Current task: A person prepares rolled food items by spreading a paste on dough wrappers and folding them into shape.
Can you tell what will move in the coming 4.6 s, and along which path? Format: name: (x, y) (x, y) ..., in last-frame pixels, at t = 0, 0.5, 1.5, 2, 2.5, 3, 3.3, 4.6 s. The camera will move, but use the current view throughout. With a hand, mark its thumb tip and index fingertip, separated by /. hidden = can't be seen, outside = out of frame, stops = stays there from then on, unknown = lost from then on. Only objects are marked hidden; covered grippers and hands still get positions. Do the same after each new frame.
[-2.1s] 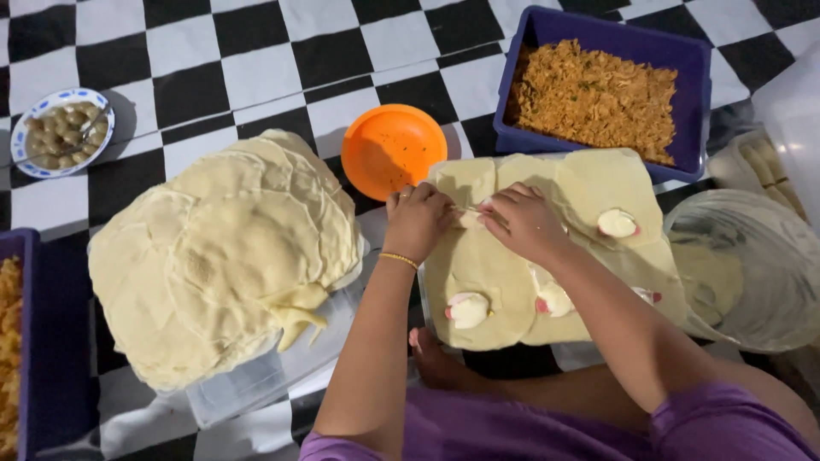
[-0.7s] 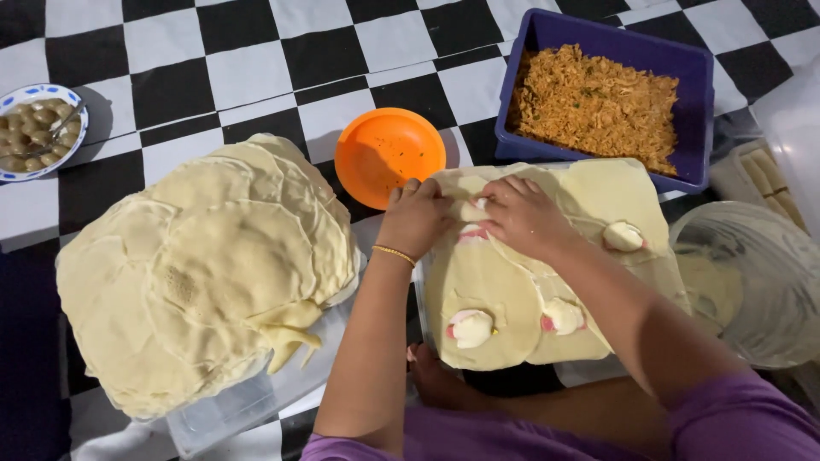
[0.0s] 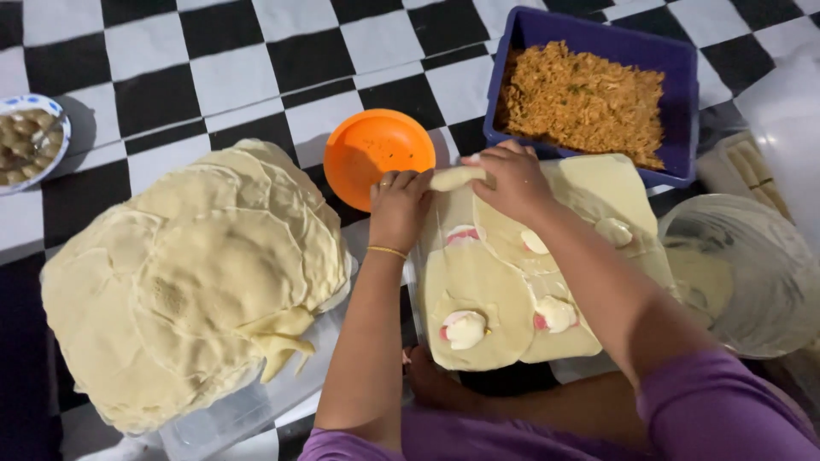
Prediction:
filled dough wrapper roll: (455, 178) (547, 299) outside outside hidden hidden hidden hidden
filled dough wrapper roll: (468, 321) (468, 321) (468, 321) (468, 321) (468, 321) (453, 346) (447, 342) (471, 349)
left hand: (433, 195)/(433, 174) (460, 248)/(543, 235) (454, 388)/(467, 345) unknown
right hand: (475, 186)/(472, 167) (564, 358)/(586, 248) outside outside unknown

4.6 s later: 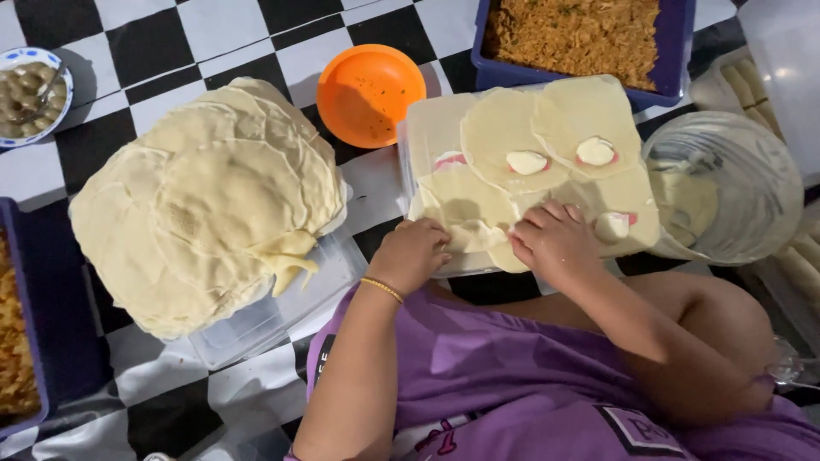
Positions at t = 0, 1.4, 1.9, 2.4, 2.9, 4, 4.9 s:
filled dough wrapper roll: (471, 233) (449, 226) (447, 217) (453, 205) (459, 185) (456, 146) (445, 157)
left hand: (447, 259)/(447, 245) (436, 250)/(440, 233) (431, 220)/(434, 209) (427, 213)/(432, 204) (437, 199)/(445, 183) (444, 173)/(449, 144) (366, 153)/(449, 128)
right hand: (513, 237)/(523, 237) (461, 247)/(465, 230) (465, 222)/(469, 212) (473, 212)/(475, 199) (467, 202)/(475, 190) (467, 157)/(466, 130) (462, 247)/(461, 158)

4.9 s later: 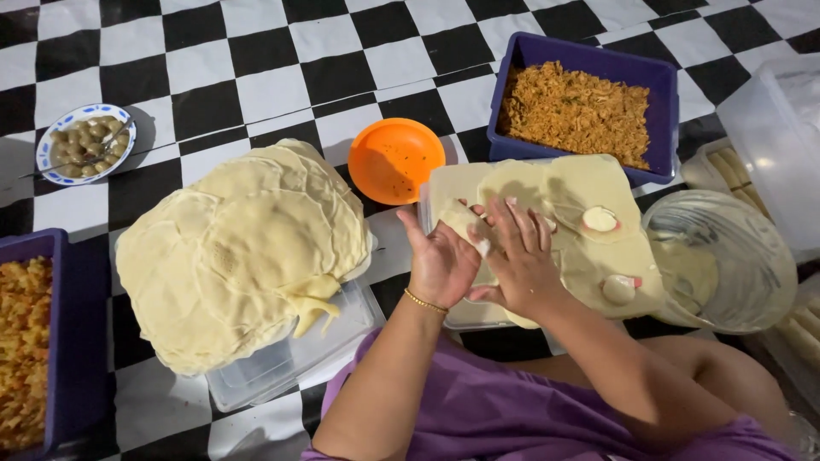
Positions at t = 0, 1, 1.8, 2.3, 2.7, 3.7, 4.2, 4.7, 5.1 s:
filled dough wrapper roll: (463, 222) (547, 268) outside hidden hidden hidden hidden hidden hidden
filled dough wrapper roll: (596, 207) (596, 207) (596, 207) (596, 207) (596, 207) (566, 234) (556, 233) (542, 229) (568, 229)
left hand: (391, 214)/(465, 197) (480, 261)/(486, 232) unknown
right hand: (473, 303)/(474, 223) (553, 267)/(545, 244) outside outside (772, 230)/(773, 206) (584, 270)/(588, 256) (578, 234)/(581, 229) (562, 241)/(562, 241) (597, 238)/(596, 224)

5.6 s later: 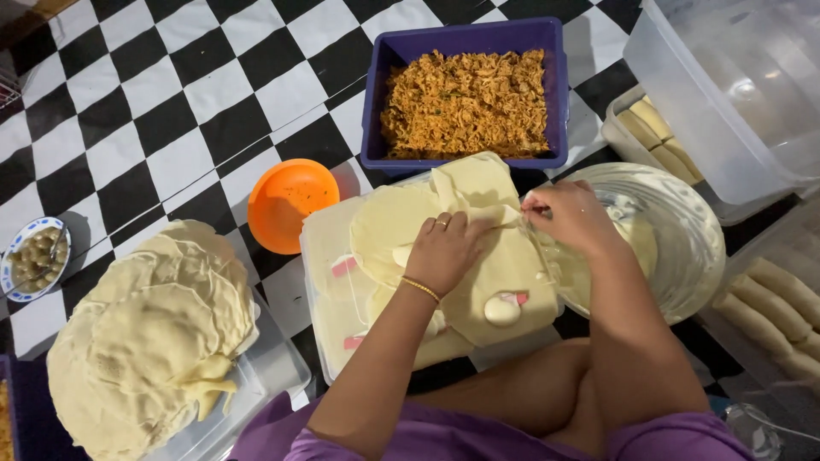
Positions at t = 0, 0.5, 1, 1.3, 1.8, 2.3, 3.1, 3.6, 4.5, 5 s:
filled dough wrapper roll: (487, 211) (488, 212) (485, 198) (485, 198) (485, 198) (480, 212) (476, 215) (470, 202) (474, 205) (467, 192)
left hand: (479, 252)/(479, 224) (473, 218)/(462, 204) (501, 246)/(499, 223) (505, 250)/(499, 223) (506, 252)/(498, 214) (455, 204)/(448, 187) (467, 238)/(469, 213) (464, 209)/(451, 200) (458, 219)/(455, 207) (452, 202)/(460, 194)
right hand: (530, 218)/(533, 212) (522, 215)/(525, 204) (511, 194)/(511, 188) (506, 193)/(508, 186) (507, 196)/(512, 191) (505, 200)/(508, 190) (485, 235)/(490, 213) (486, 199)/(494, 197) (489, 211)/(495, 198) (487, 195)/(482, 194)

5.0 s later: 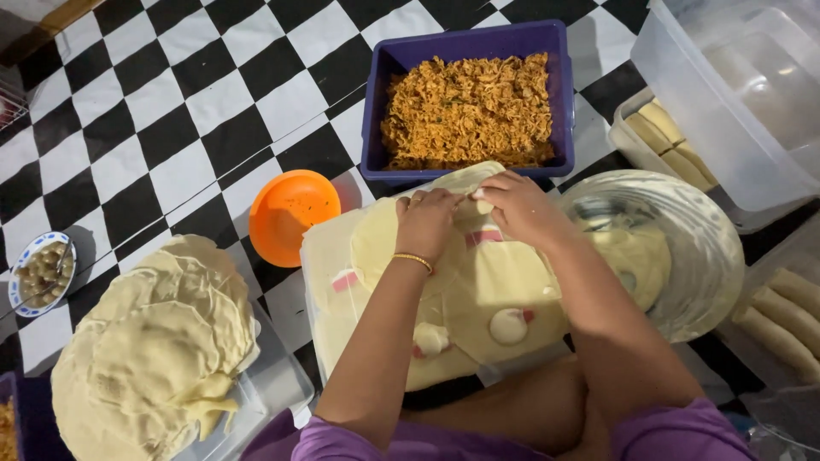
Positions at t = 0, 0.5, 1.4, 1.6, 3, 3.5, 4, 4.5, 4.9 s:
filled dough wrapper roll: (469, 199) (479, 210) (467, 213) (465, 227) (810, 214) (800, 248) hidden hidden hidden
filled dough wrapper roll: (375, 243) (375, 243) (375, 243) (375, 243) (375, 243) (375, 243) (375, 243) (407, 263) (398, 265)
left hand: (455, 209)/(463, 200) (480, 235)/(464, 210) (467, 214)/(464, 190) (433, 209)/(452, 193) unknown
right hand: (490, 201)/(485, 200) (504, 222)/(502, 207) (473, 243)/(479, 181) (471, 294)/(460, 197) (765, 233)/(791, 204) (788, 269)/(806, 240) (784, 192)/(791, 157) (453, 285)/(454, 279) (442, 289)/(444, 278)

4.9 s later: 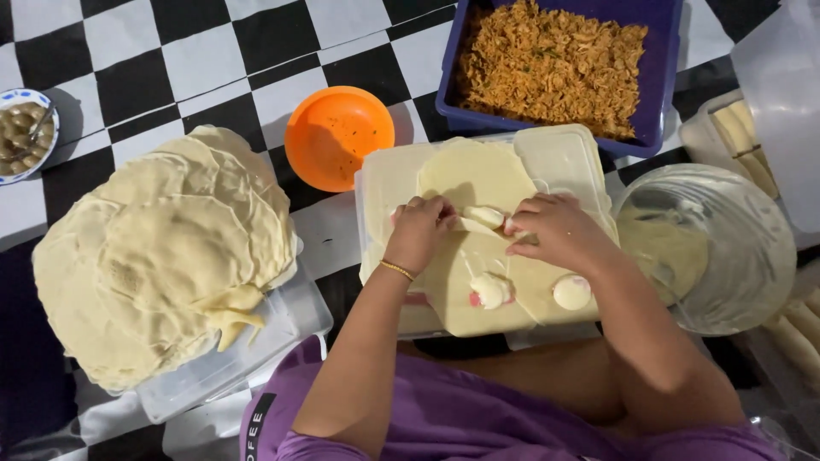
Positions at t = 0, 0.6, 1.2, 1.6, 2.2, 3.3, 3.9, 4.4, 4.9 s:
filled dough wrapper roll: (480, 214) (481, 209) (459, 210) (506, 204) (499, 194) (493, 199) (489, 189) (481, 159) (490, 157)
left hand: (457, 220)/(450, 218) (455, 215)/(448, 213) (440, 227)/(439, 228) (470, 223)/(476, 217) (492, 217)/(485, 191) (485, 221)/(488, 200) (473, 199)/(467, 182) (460, 170)/(462, 152) (475, 177)/(474, 159)
right hand: (516, 248)/(520, 238) (510, 202)/(513, 197) (481, 227)/(477, 224) (556, 217)/(561, 209) (517, 204)/(519, 200) (508, 220)/(512, 206) (508, 192)/(515, 185) (507, 164)/(513, 162) (506, 177)/(512, 159)

